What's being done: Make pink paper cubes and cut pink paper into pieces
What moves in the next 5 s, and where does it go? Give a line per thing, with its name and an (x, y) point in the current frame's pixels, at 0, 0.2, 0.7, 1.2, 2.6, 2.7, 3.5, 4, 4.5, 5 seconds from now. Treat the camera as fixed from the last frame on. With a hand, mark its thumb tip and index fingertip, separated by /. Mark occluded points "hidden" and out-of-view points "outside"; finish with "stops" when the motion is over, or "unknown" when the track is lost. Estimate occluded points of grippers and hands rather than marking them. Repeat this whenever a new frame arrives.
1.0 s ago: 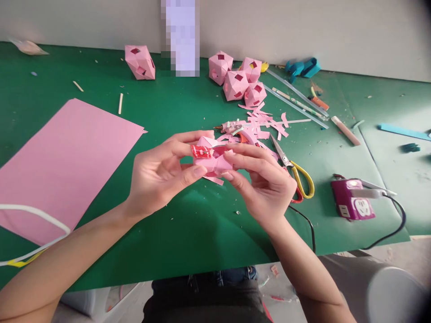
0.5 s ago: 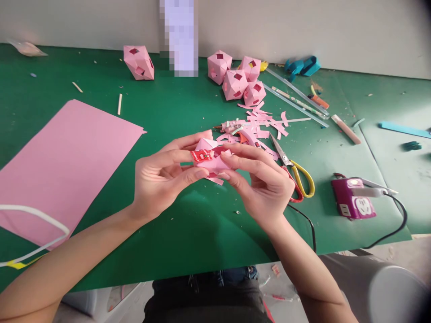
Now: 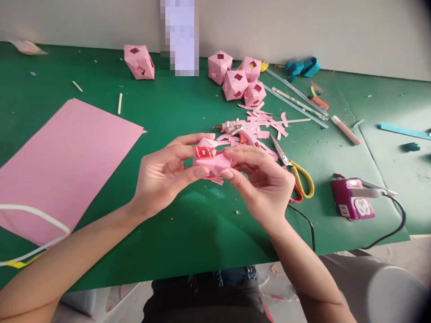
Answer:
pink folded paper cube: (212, 159) (212, 159) (212, 161) (212, 161) (208, 156) (208, 157) (208, 156) (209, 173) (210, 167) (207, 164)
left hand: (209, 171)/(212, 155) (204, 164)/(206, 150) (220, 182)/(215, 146) (202, 176)/(212, 130) (206, 166)/(207, 137) (211, 180)/(211, 137) (215, 178)/(213, 139) (201, 171)/(210, 150) (199, 161)/(203, 150) (200, 161)/(198, 154)
right hand: (222, 172)/(226, 157) (223, 170)/(229, 154) (230, 160)/(231, 150) (240, 164)/(240, 146) (224, 171)/(223, 150) (224, 170)/(225, 148) (226, 173)/(222, 162) (225, 190)/(225, 176) (217, 179)/(221, 161) (216, 183)/(220, 163)

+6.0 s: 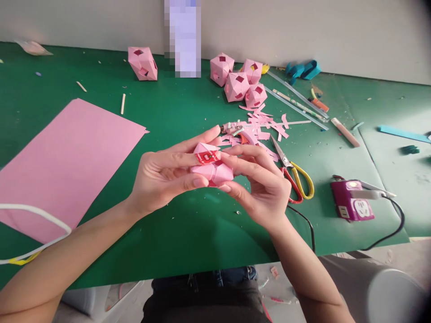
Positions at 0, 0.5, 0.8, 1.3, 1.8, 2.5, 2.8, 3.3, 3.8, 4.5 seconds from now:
pink folded paper cube: (211, 167) (209, 166) (209, 164) (210, 166) (206, 159) (213, 161) stops
left hand: (209, 182)/(213, 157) (204, 168)/(211, 154) (205, 177)/(213, 156) (208, 188)/(212, 157) (201, 165)/(203, 132) (209, 189)/(210, 132) (213, 192)/(211, 137) (213, 178)/(215, 138) (211, 182)/(212, 166) (209, 195)/(203, 143)
right hand: (219, 185)/(218, 158) (222, 184)/(223, 160) (221, 178)/(216, 166) (224, 185)/(225, 162) (237, 170)/(235, 133) (217, 185)/(229, 143) (215, 187)/(228, 147) (214, 189)/(229, 150) (220, 184)/(226, 160) (217, 190)/(231, 148)

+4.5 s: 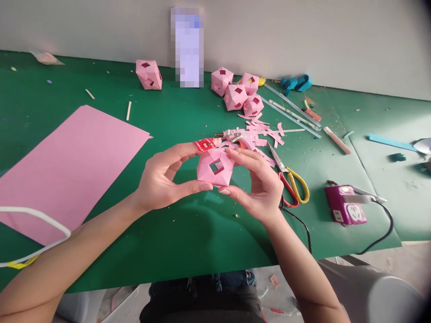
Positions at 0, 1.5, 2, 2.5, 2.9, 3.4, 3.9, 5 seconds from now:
pink folded paper cube: (215, 167) (215, 173) (216, 173) (215, 169) (206, 155) (205, 155) (204, 157) (207, 162)
left hand: (210, 197)/(206, 149) (215, 184)/(212, 154) (211, 172)/(206, 140) (207, 173)/(201, 133) (200, 150)/(203, 136) (201, 170)/(199, 134) (206, 175)/(199, 135) (207, 187)/(202, 137)
right hand: (217, 193)/(231, 154) (221, 180)/(225, 164) (223, 180)/(229, 163) (222, 183)/(222, 166) (233, 164)/(231, 146) (221, 171)/(218, 165) (217, 187)/(210, 176) (221, 194)/(224, 182)

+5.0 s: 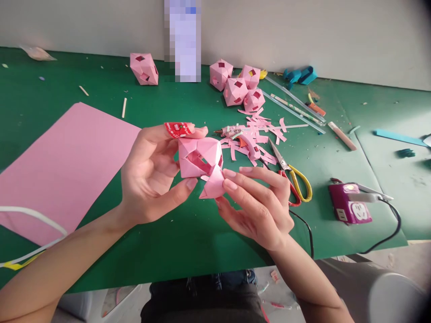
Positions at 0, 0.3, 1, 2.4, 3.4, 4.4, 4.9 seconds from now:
pink folded paper cube: (202, 161) (203, 163) (203, 161) (212, 163) (215, 153) (215, 152) (217, 166)
left hand: (203, 188)/(195, 134) (204, 188)/(194, 136) (205, 185)/(193, 130) (211, 194)/(203, 141) (214, 183)/(216, 167) (214, 177)/(216, 162) (215, 187)/(215, 158)
right hand: (219, 195)/(220, 183) (222, 195)/(221, 185) (233, 195)/(228, 181) (237, 184)/(228, 178) (238, 169)/(225, 160) (233, 169)/(221, 158) (231, 177)/(223, 166)

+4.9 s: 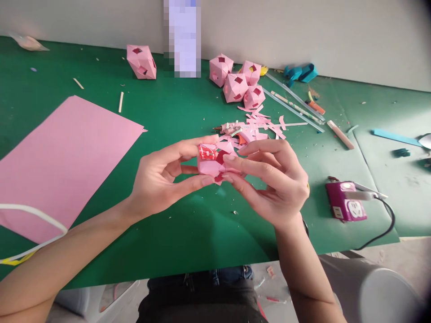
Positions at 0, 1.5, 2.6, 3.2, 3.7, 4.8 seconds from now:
pink folded paper cube: (216, 162) (216, 158) (216, 175) (214, 163) (212, 171) (210, 175)
left hand: (214, 184)/(215, 154) (215, 184)/(217, 167) (210, 174)/(217, 148) (224, 186)/(213, 141) (216, 172)/(219, 151) (216, 174)/(215, 155)
right hand: (230, 173)/(222, 162) (229, 173)/(221, 167) (243, 172)/(229, 156) (227, 159)/(226, 150) (211, 196)/(216, 150) (225, 180)/(213, 174)

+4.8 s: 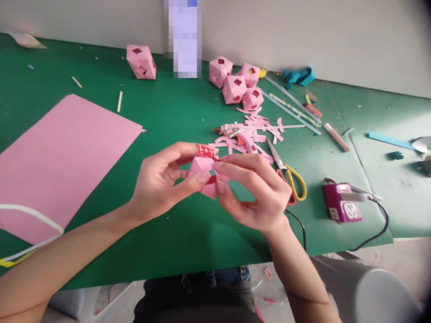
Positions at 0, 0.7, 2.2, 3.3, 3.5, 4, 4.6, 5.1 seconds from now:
pink folded paper cube: (208, 176) (211, 178) (211, 177) (216, 167) (215, 168) (206, 165) (210, 181) (214, 170)
left hand: (214, 174)/(213, 156) (209, 188)/(213, 160) (207, 184)/(219, 160) (214, 195)/(210, 143) (214, 195)/(208, 147) (202, 165)/(204, 146) (210, 156)/(217, 158) (218, 181)/(221, 152)
right hand: (223, 181)/(211, 175) (219, 188)/(223, 170) (220, 186)/(223, 178) (221, 181)/(227, 159) (220, 182)/(221, 168) (220, 177)/(215, 159) (211, 179)/(210, 169) (220, 176)/(218, 161)

